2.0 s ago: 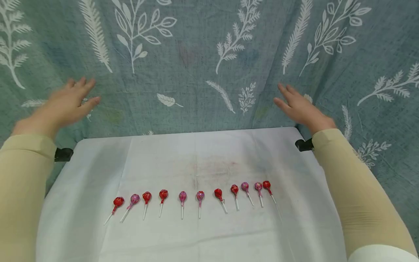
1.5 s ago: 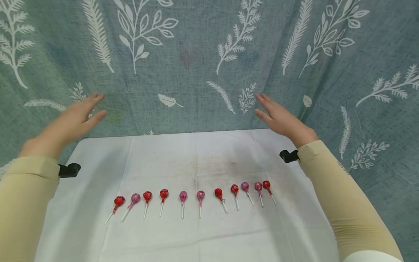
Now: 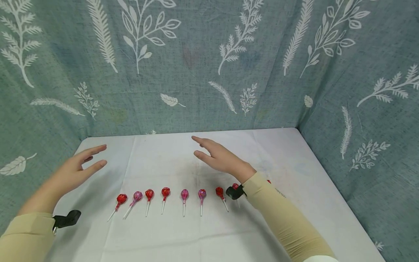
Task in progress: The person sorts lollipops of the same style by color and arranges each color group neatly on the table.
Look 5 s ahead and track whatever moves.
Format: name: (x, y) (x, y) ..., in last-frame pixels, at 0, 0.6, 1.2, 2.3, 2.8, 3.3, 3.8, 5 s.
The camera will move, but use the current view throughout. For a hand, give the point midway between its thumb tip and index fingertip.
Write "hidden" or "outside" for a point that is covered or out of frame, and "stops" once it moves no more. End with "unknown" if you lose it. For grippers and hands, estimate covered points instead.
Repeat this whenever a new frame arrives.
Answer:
red lollipop: (121, 199) (121, 199) (121, 199) (122, 200) (123, 198) (133, 168) (143, 151) (146, 152)
red lollipop: (149, 194) (149, 194) (149, 194) (150, 195) (150, 194) (151, 195) (150, 196) (153, 184)
left hand: (100, 155) (102, 166) (109, 181) (117, 199) (118, 196) (127, 166) (138, 149) (141, 150)
right hand: (186, 145) (171, 157) (150, 178) (141, 195) (141, 195) (142, 195) (142, 195) (145, 183)

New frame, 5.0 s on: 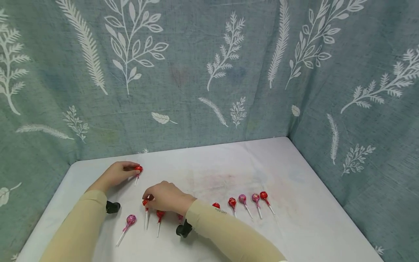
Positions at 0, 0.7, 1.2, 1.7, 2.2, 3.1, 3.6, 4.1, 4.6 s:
red lollipop: (146, 203) (151, 175) (154, 168) stops
left hand: (133, 168) (133, 169) (133, 169) (133, 169) (132, 168) (128, 168) (137, 173) (145, 188) (150, 200)
right hand: (138, 203) (142, 175) (145, 169) (145, 168) (145, 168) (153, 168) (169, 174) (190, 183) (205, 197)

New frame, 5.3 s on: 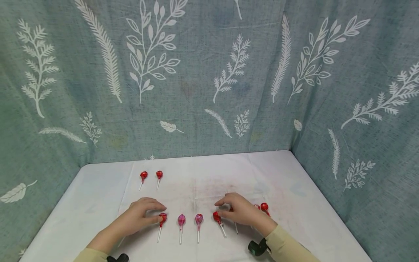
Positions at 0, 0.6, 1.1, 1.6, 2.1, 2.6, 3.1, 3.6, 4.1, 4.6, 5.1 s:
red lollipop: (162, 218) (163, 218) (163, 218) (164, 215) (168, 191) (170, 178) (174, 172) stops
red lollipop: (217, 216) (216, 216) (217, 216) (217, 216) (217, 216) (217, 217) (218, 216) (217, 217) (216, 210) (207, 186) (197, 173)
left hand: (157, 214) (157, 216) (158, 216) (159, 212) (162, 191) (164, 176) (169, 170) stops
right hand: (209, 209) (209, 212) (208, 213) (208, 214) (208, 215) (208, 215) (209, 215) (209, 215) (207, 208) (199, 185) (189, 173)

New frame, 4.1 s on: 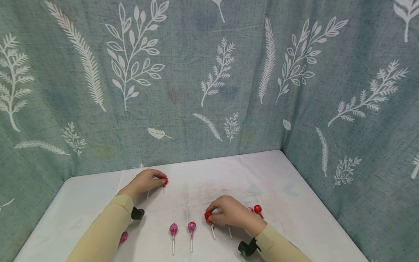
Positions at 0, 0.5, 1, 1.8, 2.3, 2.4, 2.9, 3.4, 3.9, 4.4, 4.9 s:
red lollipop: (208, 216) (198, 192) (188, 179) (181, 179) stops
left hand: (159, 179) (159, 179) (158, 179) (158, 180) (158, 179) (158, 178) (165, 175) (184, 178) (206, 196) (218, 209) (221, 214)
right hand: (199, 215) (189, 191) (179, 179) (173, 178) (172, 177) (172, 177) (175, 178) (197, 184) (222, 195) (243, 202) (247, 206)

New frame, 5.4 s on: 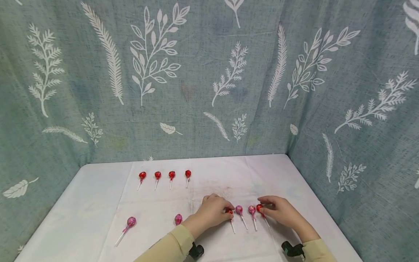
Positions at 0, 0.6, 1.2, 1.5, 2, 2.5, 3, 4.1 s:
red lollipop: (230, 212) (229, 211) (226, 202) (219, 191) (207, 173) (203, 170) stops
red lollipop: (260, 208) (259, 209) (259, 209) (260, 209) (259, 208) (260, 209) (260, 208) (252, 193)
left hand: (227, 212) (225, 212) (221, 201) (214, 191) (202, 172) (198, 168) stops
right hand: (249, 203) (250, 207) (249, 207) (249, 206) (250, 206) (250, 205) (250, 204) (243, 192)

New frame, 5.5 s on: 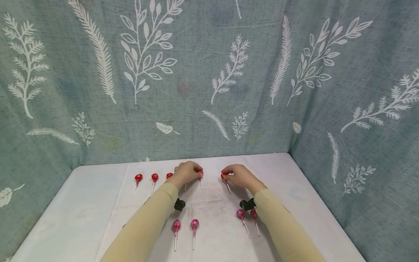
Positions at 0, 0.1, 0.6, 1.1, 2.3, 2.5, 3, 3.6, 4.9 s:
red lollipop: (224, 176) (222, 175) (218, 173) stops
left hand: (195, 172) (195, 172) (195, 172) (195, 172) (186, 173) (182, 175) (164, 183) (128, 204) (122, 226)
right hand: (214, 175) (213, 174) (208, 170) (206, 170) (199, 175) (196, 177) (185, 189) (172, 210) (166, 226)

